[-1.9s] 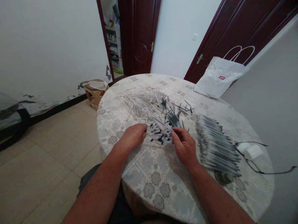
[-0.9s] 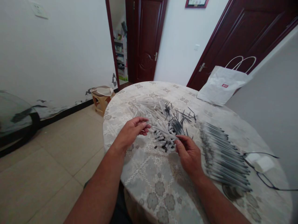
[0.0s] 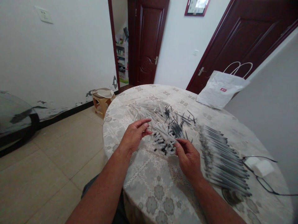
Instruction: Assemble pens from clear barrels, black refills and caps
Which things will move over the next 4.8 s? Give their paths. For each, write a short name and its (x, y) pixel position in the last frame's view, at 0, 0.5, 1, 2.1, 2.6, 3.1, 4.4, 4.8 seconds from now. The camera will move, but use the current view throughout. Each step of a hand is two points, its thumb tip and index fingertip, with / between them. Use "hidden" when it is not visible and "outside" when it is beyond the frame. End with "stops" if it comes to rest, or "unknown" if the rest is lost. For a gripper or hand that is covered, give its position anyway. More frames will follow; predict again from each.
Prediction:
clear pen barrel: (163, 134) (163, 134) (160, 136) (163, 134) (204, 132) (213, 133) hidden hidden
left hand: (149, 124)/(150, 121) (151, 127)/(151, 126) (153, 127)/(153, 124) (161, 129)/(160, 128) (159, 128)/(157, 129) (154, 129)/(153, 128) (159, 137)/(160, 136) (162, 135)/(163, 136)
right hand: (176, 144)/(175, 142) (176, 145)/(175, 142) (170, 148)/(169, 143) (170, 145)/(168, 145) (213, 137)/(210, 137) (226, 140)/(220, 138) (168, 141)/(170, 145) (164, 143)/(164, 145)

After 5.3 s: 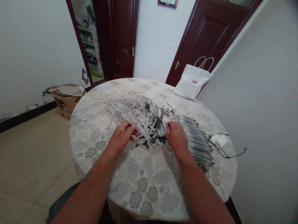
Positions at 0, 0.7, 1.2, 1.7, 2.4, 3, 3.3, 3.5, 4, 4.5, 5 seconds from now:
clear pen barrel: (134, 128) (133, 128) (128, 126) (127, 125) (127, 124) (135, 131) (136, 132) (137, 132) (126, 123) (125, 123) (123, 123)
black pen refill: hidden (163, 126) (155, 127) (145, 131) (144, 132) (141, 134) hidden hidden hidden hidden hidden
left hand: (138, 125)/(137, 128) (135, 124)/(134, 127) (132, 122)/(131, 125) (130, 121)/(129, 124) (134, 123)/(133, 125) (139, 128)/(138, 130) (142, 132)/(143, 134) (141, 131)/(140, 133) (129, 122)/(129, 123) (128, 121)/(127, 123) (128, 121)/(126, 124)
right hand: (168, 128)/(167, 128) (167, 134)/(166, 129) (159, 132)/(157, 130) (155, 138)/(151, 137) (154, 138)/(151, 138) (147, 140)/(145, 137) (146, 140)/(149, 141) (149, 136)/(151, 139) (158, 131)/(156, 131) (143, 144)/(140, 142) (138, 148)/(138, 148)

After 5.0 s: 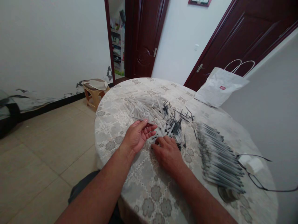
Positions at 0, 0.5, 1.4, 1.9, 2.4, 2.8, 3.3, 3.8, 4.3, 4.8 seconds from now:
clear pen barrel: (144, 121) (150, 125) (153, 128) (153, 129) (159, 131) (169, 127) (172, 131) (173, 135) stops
small black pen tip: hidden (165, 136) (165, 134) (165, 134) (169, 135) (177, 132) (182, 136) (185, 141) (184, 142) (183, 144)
left hand: (149, 121)/(147, 123) (156, 126)/(153, 125) (162, 132)/(159, 130) (163, 132)/(159, 131) (167, 135)/(163, 134) (179, 131)/(173, 130) (180, 136)/(174, 134) (180, 140)/(174, 137) (177, 140)/(172, 137) (181, 142)/(176, 139)
right hand: (154, 150)/(155, 151) (167, 138)/(166, 136) (166, 137)/(165, 135) (166, 138)/(166, 136) (171, 137)/(168, 137) (181, 132)/(175, 140) (183, 134)/(179, 142) (186, 142)/(184, 149) (186, 146)/(183, 147) (186, 146)/(183, 151)

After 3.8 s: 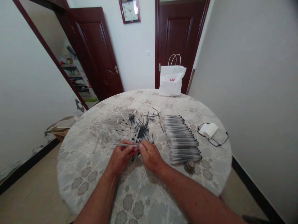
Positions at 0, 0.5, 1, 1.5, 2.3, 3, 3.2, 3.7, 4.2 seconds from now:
left hand: (134, 147)/(132, 146) (132, 148)/(130, 147) (133, 149)/(132, 148) (134, 150)/(133, 148) (134, 149)/(134, 148) (133, 145)/(134, 145) (133, 144)/(133, 145) (131, 146)/(131, 146) (128, 144)/(131, 145)

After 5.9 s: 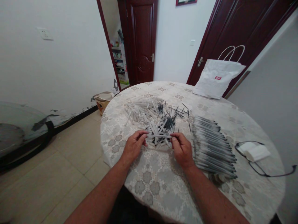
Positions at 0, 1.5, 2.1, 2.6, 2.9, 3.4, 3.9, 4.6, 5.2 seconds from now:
clear pen barrel: (159, 136) (172, 130) (203, 123) hidden hidden hidden hidden hidden hidden
clear pen barrel: hidden hidden hidden hidden hidden (155, 128) (151, 121) stops
left hand: (146, 135)/(147, 134) (166, 124)/(168, 123) (155, 123)/(156, 123) (153, 125)/(156, 124) (154, 128)/(152, 128) (155, 131)/(155, 126) (154, 120)/(153, 119) (149, 117)/(147, 119) (150, 118)/(148, 120)
right hand: (174, 139)/(171, 137) (185, 136)/(181, 136) (212, 126)/(208, 126) (175, 133)/(176, 132) (169, 135)/(172, 135) (173, 132)/(173, 136) (179, 130)/(177, 131) (187, 132)/(184, 132) (185, 132)/(181, 133)

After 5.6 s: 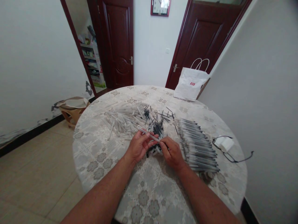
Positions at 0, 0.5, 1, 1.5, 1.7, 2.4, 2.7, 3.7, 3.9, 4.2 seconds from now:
left hand: (150, 134)/(146, 133) (151, 135)/(147, 134) (148, 131)/(147, 133) (145, 129)/(144, 132) (146, 129)/(144, 132) (149, 131)/(146, 132) (152, 133)/(147, 133) stops
right hand: (162, 143)/(159, 146) (163, 144)/(161, 145) (175, 136)/(171, 134) (169, 145)/(167, 144) (168, 144)/(167, 144) (160, 142)/(159, 139) stops

